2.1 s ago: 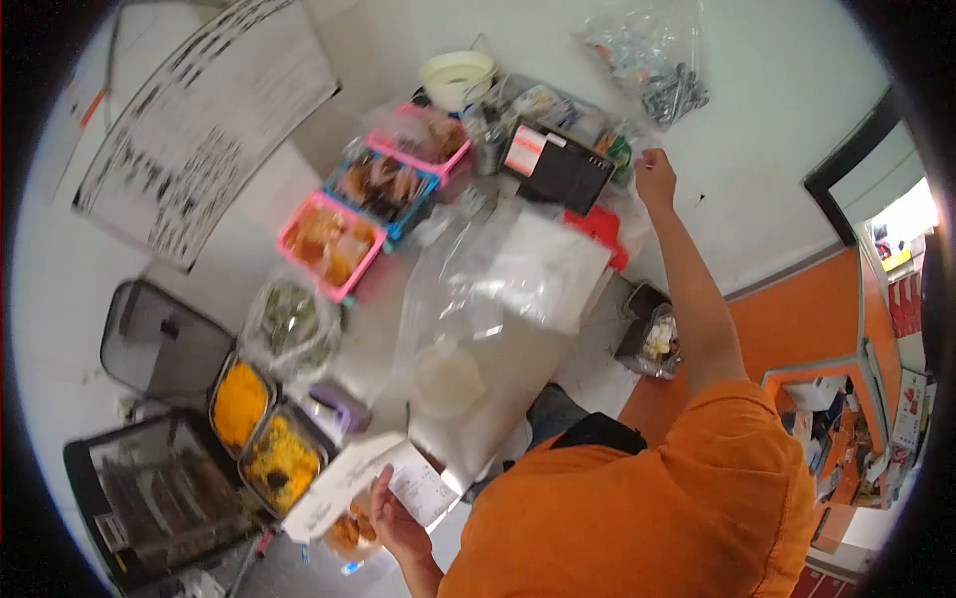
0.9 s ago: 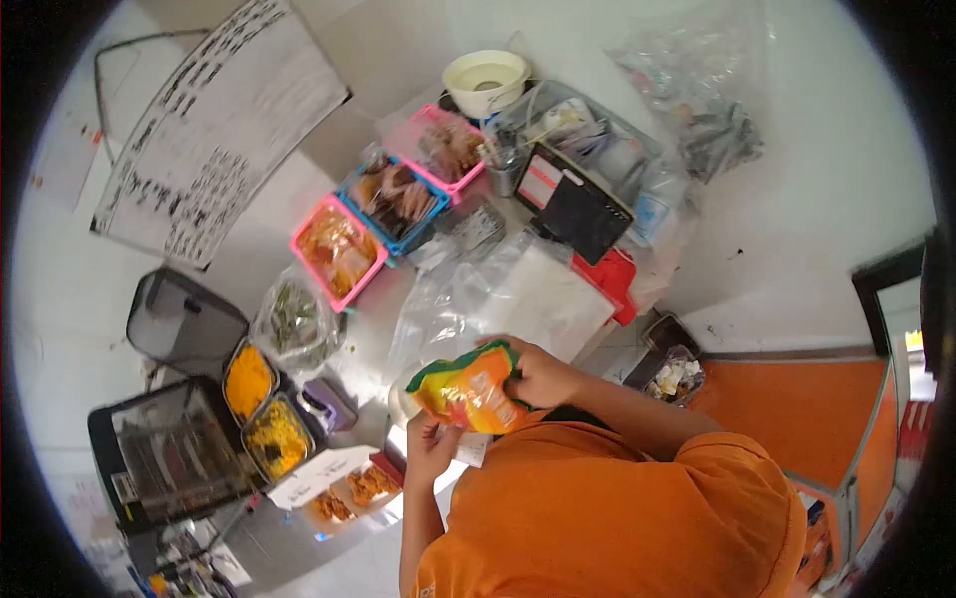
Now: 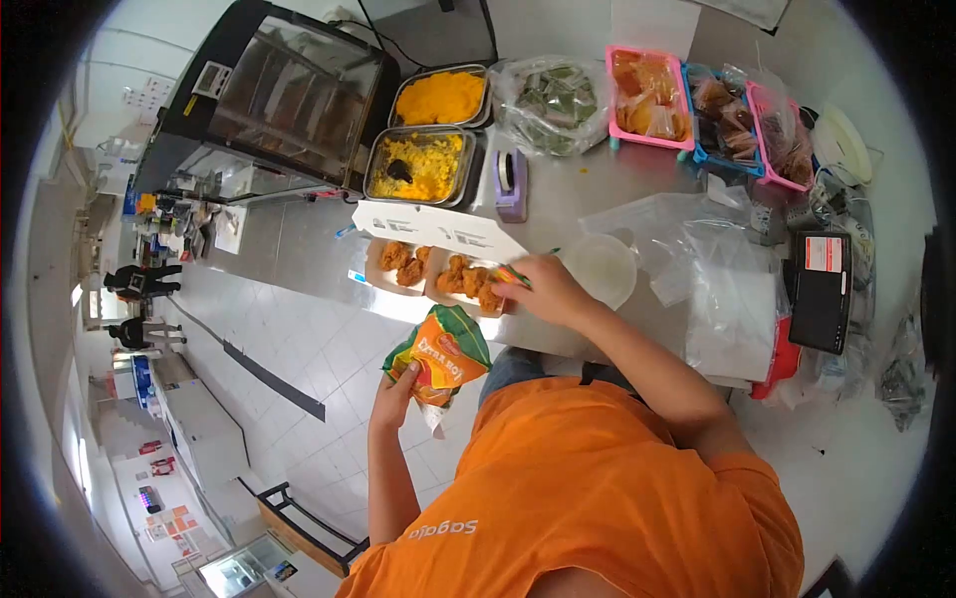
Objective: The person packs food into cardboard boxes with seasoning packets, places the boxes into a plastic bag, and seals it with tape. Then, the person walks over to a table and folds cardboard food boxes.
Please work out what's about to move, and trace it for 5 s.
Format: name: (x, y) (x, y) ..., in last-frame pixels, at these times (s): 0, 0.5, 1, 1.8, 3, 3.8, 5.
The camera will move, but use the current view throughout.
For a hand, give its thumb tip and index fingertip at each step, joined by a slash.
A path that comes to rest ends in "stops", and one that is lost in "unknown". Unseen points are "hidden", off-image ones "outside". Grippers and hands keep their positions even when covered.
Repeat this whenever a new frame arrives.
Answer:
orange and green sauce pouch: (439, 354) (526, 324) (647, 462) hidden hidden hidden hidden
white paper receipt: (435, 420) (450, 360) (462, 401) (465, 483) (430, 494) stops
left hand: (414, 362)/(419, 352) (447, 344)/(447, 354) (465, 387)/(458, 394) (461, 492)/(464, 471) (421, 510)/(425, 488) stops
right hand: (500, 291)/(514, 281) (547, 339)/(566, 312) (651, 468)/(662, 477) (460, 526)/(477, 519) (596, 535)/(603, 541) (602, 558)/(610, 554) (607, 554)/(612, 555)

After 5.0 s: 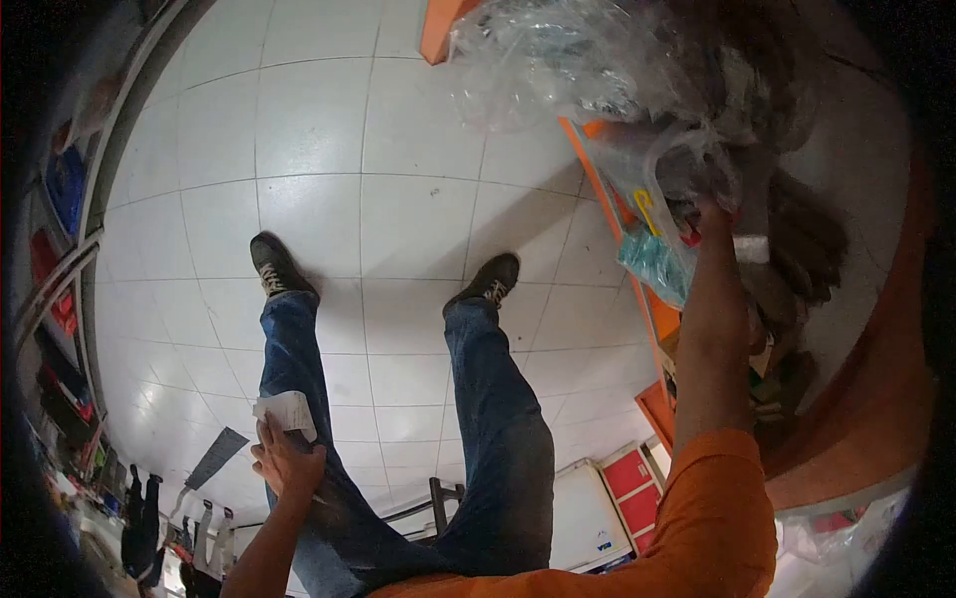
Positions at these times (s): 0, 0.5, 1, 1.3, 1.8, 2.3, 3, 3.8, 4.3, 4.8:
white paper receipt: (285, 413) (285, 410) (278, 410) (272, 408) (267, 407) (266, 409) (182, 372) hidden hidden hidden
clear plastic bag of supplies: (690, 176) (714, 195) (714, 195) (714, 195) (714, 195) (714, 195) (714, 195) hidden hidden hidden
large crumpled clear plastic bag: (575, 63) (575, 63) (604, 44) (592, 31) (594, 58) (589, 60) hidden hidden hidden hidden
left hand: (313, 456)/(263, 416) (310, 452)/(263, 412) (303, 450)/(254, 412) (299, 447)/(250, 409) (295, 449)/(245, 411) (294, 449)/(245, 413) (207, 408)/(174, 362) unknown
right hand: (696, 175)/(703, 175) (759, 167)/(767, 168) (717, 107)/(716, 105) (790, 205)/(792, 194) (690, 30)/(685, 22) (711, 31)/(722, 37) outside/(592, 526) unknown

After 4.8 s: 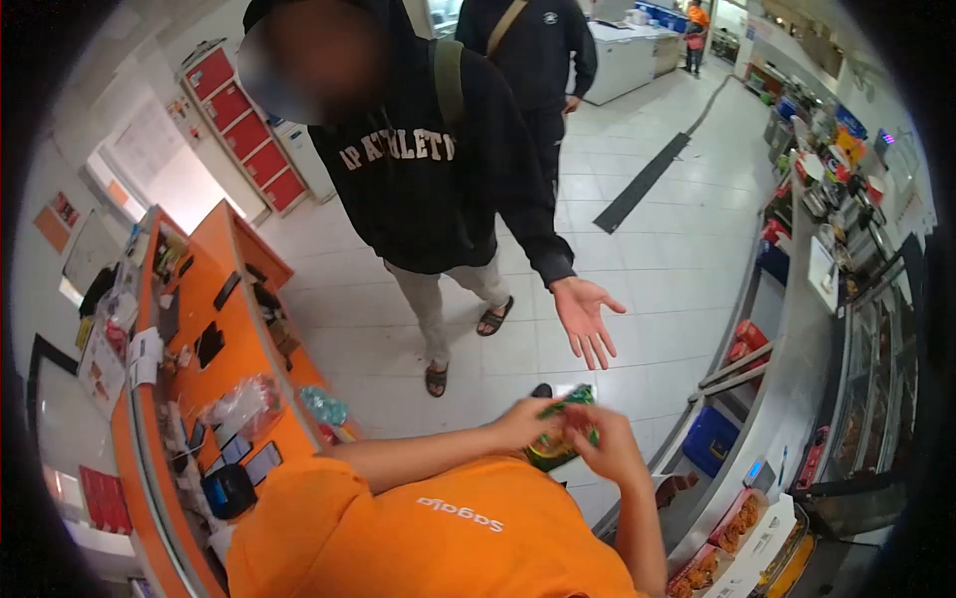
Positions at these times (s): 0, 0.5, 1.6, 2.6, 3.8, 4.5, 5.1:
orange and green sauce pouch: (560, 429) (442, 411) (511, 430) (435, 408) (499, 472) (583, 481) (706, 410)
white paper receipt: hidden hidden (526, 391) hidden hidden (523, 466) (674, 405)
left hand: (564, 421)/(571, 412) (434, 404)/(439, 399) (508, 423)/(525, 404) (427, 403)/(436, 385) (505, 462)/(517, 453) (579, 432)/(578, 434) (693, 393)/(704, 401)
right hand: (573, 435)/(574, 409) (475, 337)/(493, 296) (507, 437)/(520, 428) (448, 391)/(446, 384) (509, 474)/(514, 469) (618, 522)/(633, 537) (700, 437)/(703, 427)

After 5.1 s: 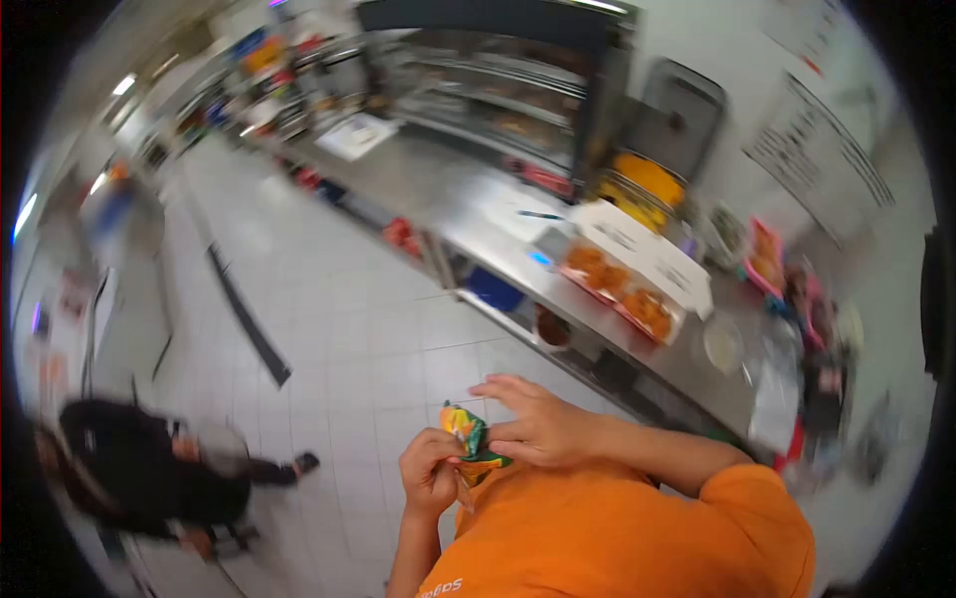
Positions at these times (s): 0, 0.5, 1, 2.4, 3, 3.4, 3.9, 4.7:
orange and green sauce pouch: (471, 441) (602, 382) (762, 301) (754, 299) (754, 299) (746, 307) (738, 317) (752, 292)
white paper receipt: (463, 490) hidden hidden (617, 289) (593, 287) (626, 294) (630, 309) (583, 304)
bunch of small sauce sachets: hidden hidden hidden hidden (757, 328) (759, 317) (761, 325) (616, 231)
left hand: (450, 456)/(460, 453) (598, 384)/(610, 382) (766, 303)/(770, 290) (620, 270)/(614, 261) (591, 263)/(587, 254) (626, 272)/(622, 264) (628, 287)/(623, 279) (580, 284)/(576, 276)
right hand: (500, 453)/(489, 444) (600, 398)/(597, 380) (766, 313)/(766, 311) (680, 291)/(688, 293) (756, 327)/(759, 329) (751, 321)/(752, 320) (756, 327)/(759, 325) (746, 264)/(763, 265)

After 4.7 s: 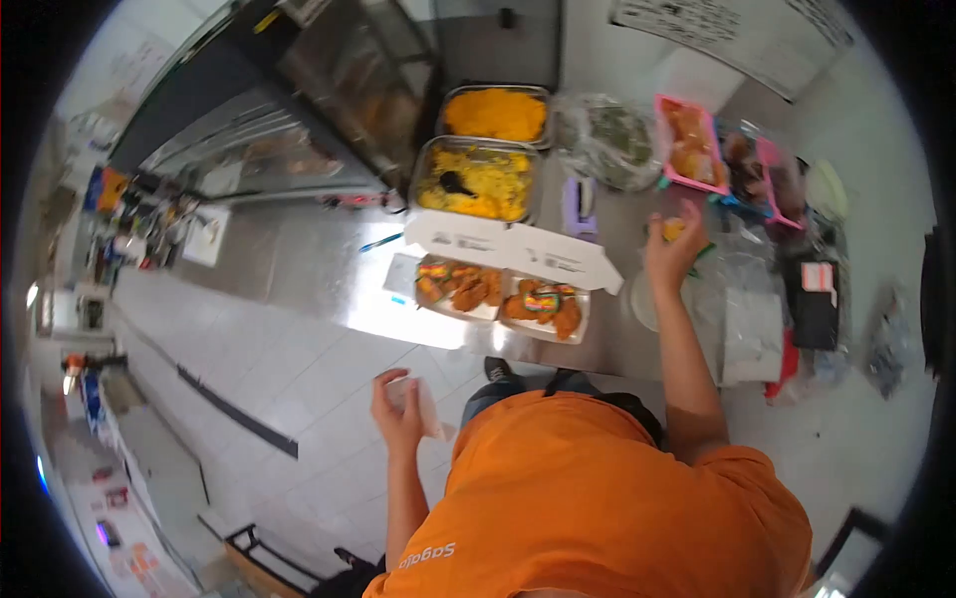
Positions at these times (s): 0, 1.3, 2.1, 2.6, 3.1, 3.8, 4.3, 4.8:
orange and green sauce pouch: (680, 235) (839, 356) stops
white paper receipt: (423, 407) (716, 355) (679, 503) (629, 518) (618, 539) (489, 587) (466, 597) outside
left hand: (411, 383)/(402, 376) (745, 363)/(755, 338) (727, 508)/(732, 507) (714, 493)/(710, 509) (624, 567)/(630, 570) outside outside outside
right hand: (656, 215)/(686, 205) (793, 379)/(799, 354) (642, 537)/(638, 525) (594, 560)/(589, 550) (573, 560)/(574, 547) (447, 592)/(449, 583) (423, 597)/(427, 586) outside

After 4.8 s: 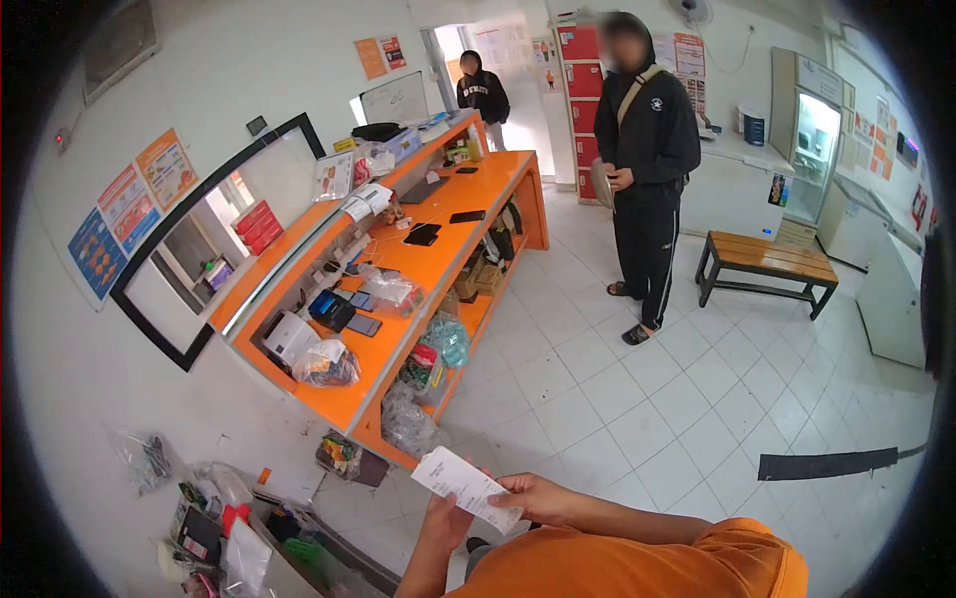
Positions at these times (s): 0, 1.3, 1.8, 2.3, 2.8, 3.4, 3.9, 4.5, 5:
white paper receipt: (468, 487) (649, 474) (527, 498) (409, 538) (299, 554) (271, 594) stops
left hand: (454, 495)/(466, 464) (357, 540)/(366, 526) (322, 570)/(331, 557) outside outside outside outside outside outside
right hand: (491, 501)/(479, 501) (640, 479)/(651, 479) (527, 500)/(534, 492) (518, 516)/(518, 508) (302, 554)/(298, 553) outside outside outside outside

